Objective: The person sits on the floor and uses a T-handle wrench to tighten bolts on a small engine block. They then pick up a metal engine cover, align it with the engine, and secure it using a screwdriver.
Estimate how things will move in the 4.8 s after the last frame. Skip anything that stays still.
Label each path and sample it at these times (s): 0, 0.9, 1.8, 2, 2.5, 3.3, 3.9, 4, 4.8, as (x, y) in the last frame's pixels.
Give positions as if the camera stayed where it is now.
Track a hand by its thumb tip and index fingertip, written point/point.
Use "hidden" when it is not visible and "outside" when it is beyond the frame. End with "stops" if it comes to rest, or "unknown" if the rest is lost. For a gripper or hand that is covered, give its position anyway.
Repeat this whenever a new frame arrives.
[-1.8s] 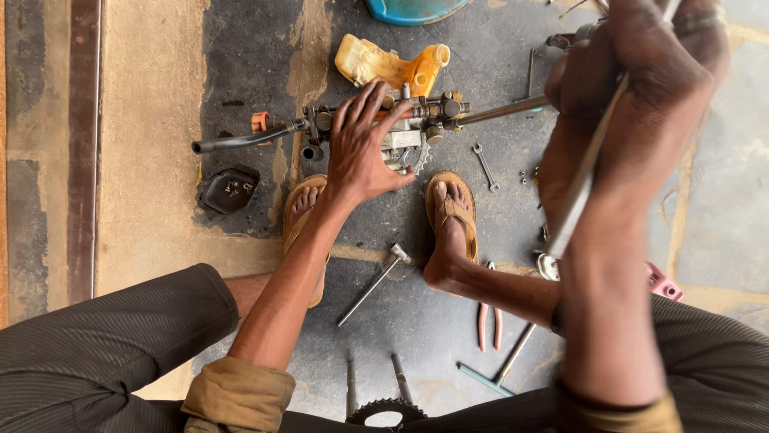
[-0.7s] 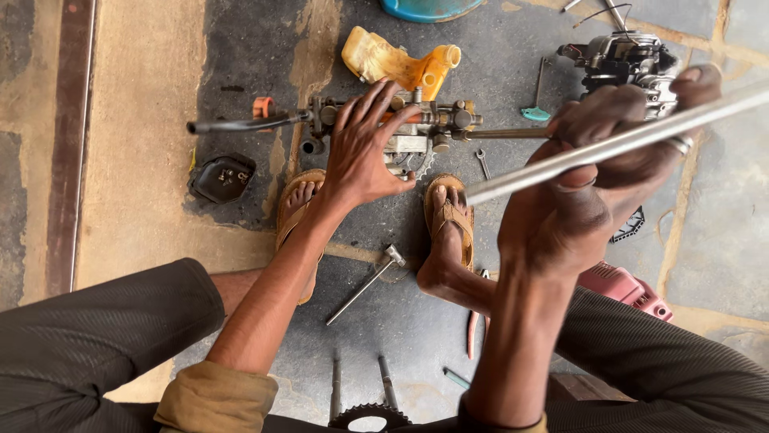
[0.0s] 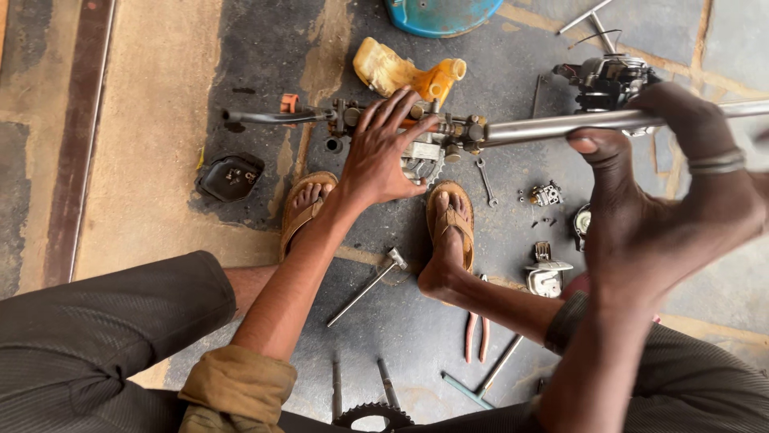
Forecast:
large steel T-handle wrench: (625, 120) (598, 137) (462, 34) (430, 67) (402, 111) (375, 22) (394, 31) (379, 40) outside
left hand: (422, 189)/(434, 113) (426, 180)/(432, 108) (390, 101)/(403, 89) (383, 106)/(382, 88) (368, 118)/(386, 99) (367, 105)/(367, 94) (364, 104)/(374, 82) (361, 105)/(357, 86) (364, 108)/(379, 85)
right hand: (582, 126)/(621, 114) (585, 117)/(593, 137) (526, 64)/(503, 35) (495, 79)/(450, 53) (427, 104)/(404, 84) (385, 82)/(336, 30) (410, 60)/(407, 32) (415, 85)/(373, 47) (385, 76)/(460, 70)

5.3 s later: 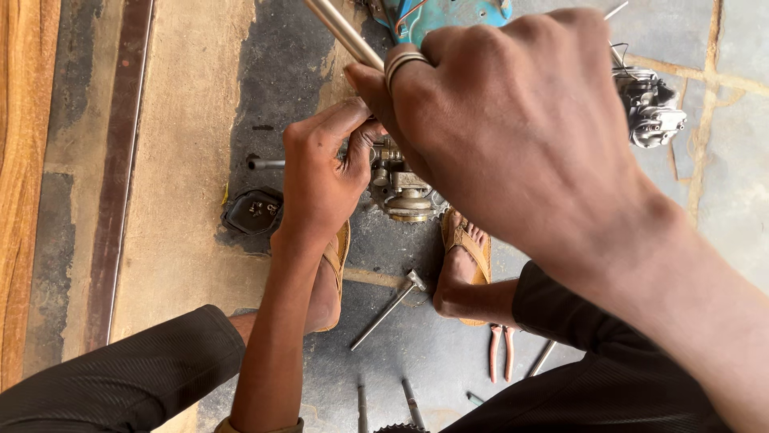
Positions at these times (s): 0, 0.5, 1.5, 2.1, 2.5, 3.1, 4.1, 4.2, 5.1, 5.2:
large steel T-handle wrench: (375, 63) (397, 90) (420, 80) (393, 67) (419, 64) (412, 39) (423, 18) (433, 34) (410, 69) (407, 57)
left hand: (374, 126)/(388, 109) (369, 118)/(380, 116) (437, 230)/(450, 158) (412, 196)/(422, 174) (422, 193)/(436, 149) (413, 196)/(455, 143) (420, 200)/(458, 140) (427, 203)/(442, 156) (436, 193)/(433, 154) (434, 191)/(445, 155)
right hand: (402, 114)/(402, 84) (379, 119)/(371, 65) (311, 42)/(347, 115) (401, 163)/(364, 19) (357, 37)/(358, 15) outside/(433, 0) outside outside/(378, 8) (358, 143)/(472, 9) (358, 130)/(435, 8)

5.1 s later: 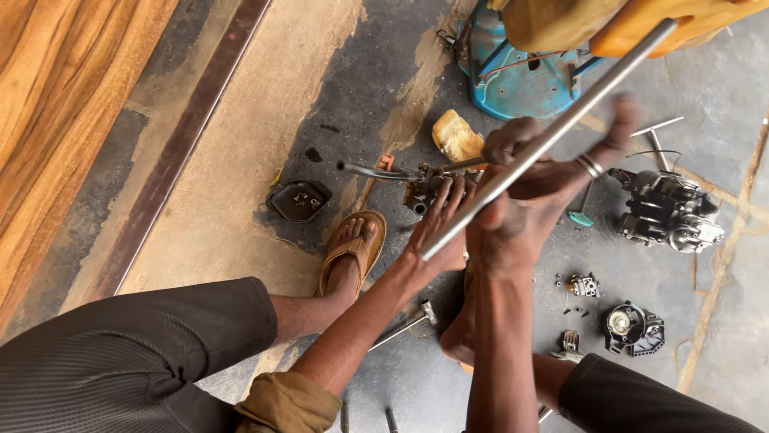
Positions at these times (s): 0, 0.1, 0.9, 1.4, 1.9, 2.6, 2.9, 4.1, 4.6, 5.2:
large steel T-handle wrench: (541, 144) (546, 136) (533, 155) (515, 173) (549, 137) (550, 222) (548, 226) (523, 242) (540, 238) (515, 229)
left hand: (463, 241)/(470, 205) (461, 238)/(482, 210) (468, 235)/(485, 201) (474, 228)/(479, 209) (455, 230)/(501, 192) (462, 202)/(478, 172) (456, 206)/(476, 181) (464, 231)/(477, 205) (462, 217)/(471, 198) (460, 223)/(463, 212)
right hand: (481, 190)/(601, 114) (484, 180)/(578, 105) (482, 166)/(499, 153) (457, 165)/(501, 167) (537, 147)/(530, 138) (579, 234)/(554, 216) (562, 234)/(540, 218) (533, 261)/(485, 220) (545, 260)/(537, 217) (529, 214)/(527, 201)

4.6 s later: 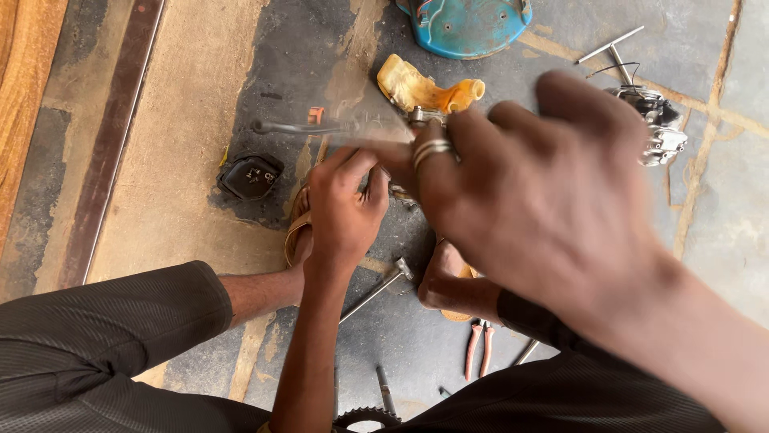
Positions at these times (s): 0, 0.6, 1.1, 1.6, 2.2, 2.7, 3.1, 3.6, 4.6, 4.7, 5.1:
large steel T-handle wrench: (427, 150) (407, 149) (401, 143) (379, 82) (356, 107) (339, 163) (379, 94) (397, 121) (377, 105) (399, 92) (361, 75)
left hand: (390, 157)/(393, 135) (390, 164)/(389, 152) (415, 181)/(359, 157) (444, 207)/(393, 176) (446, 207)/(394, 173) (444, 210)/(399, 176) (439, 208)/(397, 173) (441, 205)/(409, 175) (443, 197)/(394, 162) (446, 196)/(399, 159) (456, 191)/(414, 168)
right hand: (440, 175)/(414, 127) (419, 129)/(413, 115) (368, 169)/(367, 179) (322, 70)/(351, 56) (303, 119)/(317, 66) (295, 185)/(350, 188) (331, 54)/(346, 110) (339, 114)/(346, 97) (350, 90)/(342, 80) (343, 70)/(349, 51) (353, 113)/(353, 93)

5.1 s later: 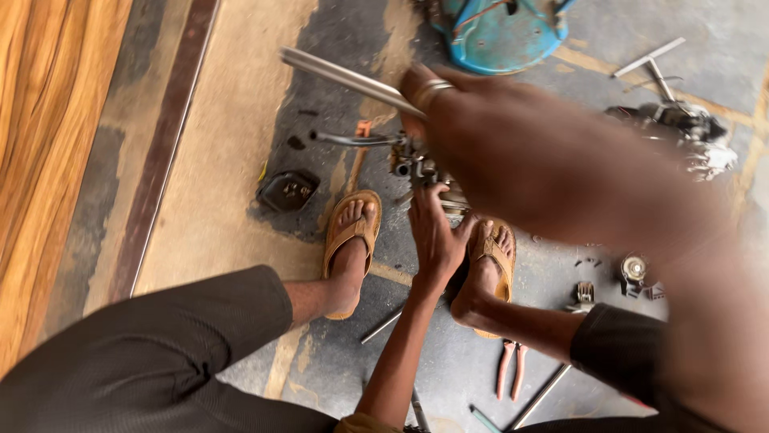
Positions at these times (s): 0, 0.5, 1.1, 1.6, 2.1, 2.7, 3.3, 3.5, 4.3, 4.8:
large steel T-handle wrench: (433, 111) (505, 130) (486, 132) (470, 128) (463, 137) (453, 176) (397, 258) (388, 227) (505, 123) (504, 135)
left hand: (486, 212)/(443, 187) (484, 218)/(444, 193) (467, 193)/(453, 180) (472, 212)/(444, 189) (474, 205)/(446, 193) (467, 213)/(440, 192) (425, 199)/(401, 191) (384, 218)/(359, 220) (481, 212)/(450, 196) (483, 218)/(454, 194)
right hand: (425, 146)/(420, 126) (451, 119)/(474, 123) (423, 181)/(454, 145) (445, 136)/(423, 104) (416, 128)/(465, 143) (413, 213)/(426, 186) (361, 291)/(353, 284) (341, 240)/(346, 249) (472, 99)/(494, 68) (485, 157)/(496, 78)

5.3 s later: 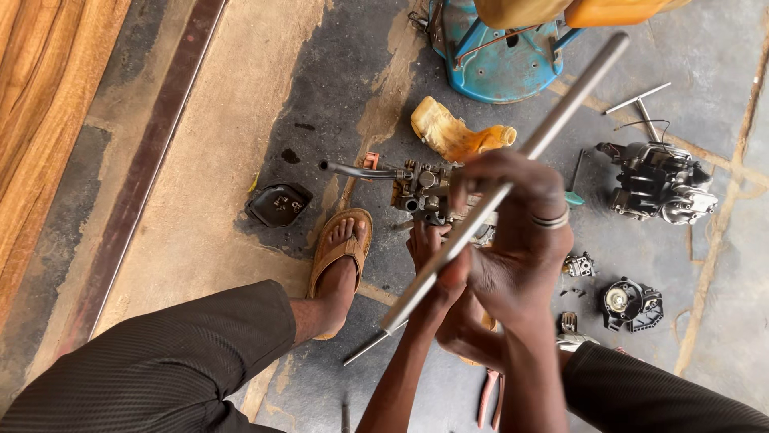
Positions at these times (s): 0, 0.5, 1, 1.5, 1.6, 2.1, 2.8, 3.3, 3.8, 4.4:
large steel T-handle wrench: (502, 190) (508, 195) (494, 221) (491, 244) (479, 241) (495, 260) outside (747, 211) (727, 215) (696, 243)
left hand: (475, 250)/(447, 223) (482, 263)/(455, 230) (471, 259)/(454, 240) (455, 252)/(450, 245) (450, 244)/(452, 239) (487, 259)/(443, 237) (503, 240)/(475, 194) (495, 219)/(473, 167) (496, 215)/(477, 173) (487, 218)/(478, 171)
right hand: (428, 269)/(490, 173) (457, 245)/(468, 208) (408, 263)/(445, 226) (410, 238)/(444, 223) (401, 238)/(442, 228) (489, 266)/(454, 240) (749, 227)/outside (721, 207)/(733, 202) (715, 207)/(711, 202) (637, 258)/(687, 247)

